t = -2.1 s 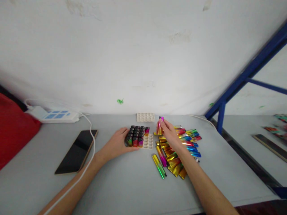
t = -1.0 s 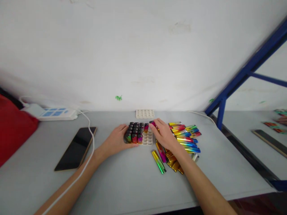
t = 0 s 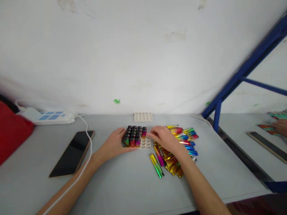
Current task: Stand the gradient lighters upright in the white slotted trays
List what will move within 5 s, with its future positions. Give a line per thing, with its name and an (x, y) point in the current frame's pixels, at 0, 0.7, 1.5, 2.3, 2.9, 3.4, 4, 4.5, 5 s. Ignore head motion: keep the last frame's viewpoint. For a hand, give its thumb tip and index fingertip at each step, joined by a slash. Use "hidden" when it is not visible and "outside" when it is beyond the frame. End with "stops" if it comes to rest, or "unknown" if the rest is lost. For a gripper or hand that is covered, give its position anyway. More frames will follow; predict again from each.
silver-gold gradient lighter: (173, 127) (172, 122) hidden (149, 134) (146, 135) (143, 137) stops
red-gold gradient lighter: hidden (162, 129) (162, 129) (162, 129) (162, 129) (161, 128) (163, 120) (163, 123) (158, 127)
right hand: (149, 132)/(152, 135) (172, 123)/(170, 123) unknown

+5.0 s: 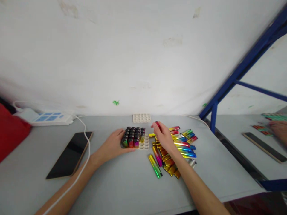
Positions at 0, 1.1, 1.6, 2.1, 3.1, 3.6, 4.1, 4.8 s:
red-gold gradient lighter: (157, 128) (148, 139) (144, 139) (144, 140) (144, 140) (144, 140) (144, 140) hidden
green-gold gradient lighter: hidden hidden hidden hidden (160, 129) (157, 134) (154, 134) (144, 140)
right hand: (154, 123)/(153, 129) (143, 136)/(153, 144) (142, 141)/(146, 144) (147, 139)/(151, 142) (162, 122)/(159, 122) (150, 130)/(157, 139) (150, 129)/(152, 137) (139, 143)/(149, 148)

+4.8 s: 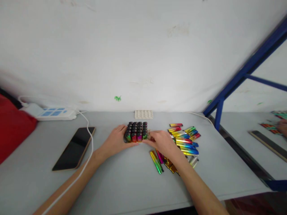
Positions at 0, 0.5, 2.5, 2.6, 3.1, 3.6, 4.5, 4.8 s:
green-gold gradient lighter: (145, 136) (141, 140) stops
red-gold gradient lighter: (176, 125) (175, 124) (158, 128) (156, 126) (149, 127) (147, 128) stops
red-gold gradient lighter: (174, 130) (174, 130) (174, 130) (174, 130) (174, 130) (174, 130) (162, 124) (162, 124)
right hand: (140, 139)/(150, 144) (177, 124)/(173, 122) (158, 118)/(151, 128) (156, 120)/(151, 123) (149, 129)/(149, 126) (148, 132)/(145, 127) (163, 121)/(163, 120) (162, 121)/(163, 120)

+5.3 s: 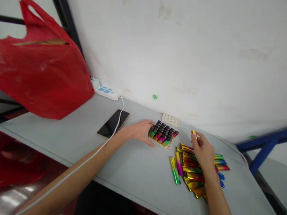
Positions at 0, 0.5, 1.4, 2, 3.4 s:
red-gold gradient lighter: (196, 136) (195, 136) (195, 137) (189, 136) (180, 134)
left hand: (154, 149)/(154, 133) (152, 145)/(153, 130) (151, 143)/(153, 129) (153, 140)/(154, 129) (154, 139)/(155, 129)
right hand: (193, 133)/(192, 133) (190, 133)/(190, 130) (188, 130)/(186, 142) (184, 131)/(181, 138) (193, 137)/(190, 139)

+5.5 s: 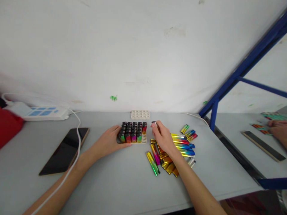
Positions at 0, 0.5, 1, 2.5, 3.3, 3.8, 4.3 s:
silver-gold gradient lighter: (154, 125) (148, 131) (147, 133) stops
green-gold gradient lighter: (152, 163) (152, 163) (152, 163) (153, 159) (158, 141) (156, 122) hidden
right hand: (152, 124)/(153, 132) (147, 130)/(149, 134) (145, 134)/(145, 136) (158, 168)/(153, 159) (161, 132)/(159, 127) (152, 117)/(151, 114) unknown

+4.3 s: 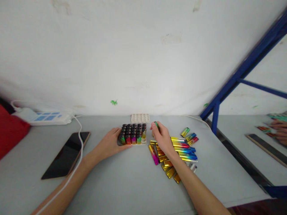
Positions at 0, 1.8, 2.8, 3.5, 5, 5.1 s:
magenta-gold gradient lighter: (154, 155) (155, 154) (150, 128) (156, 131) (146, 139) (146, 139)

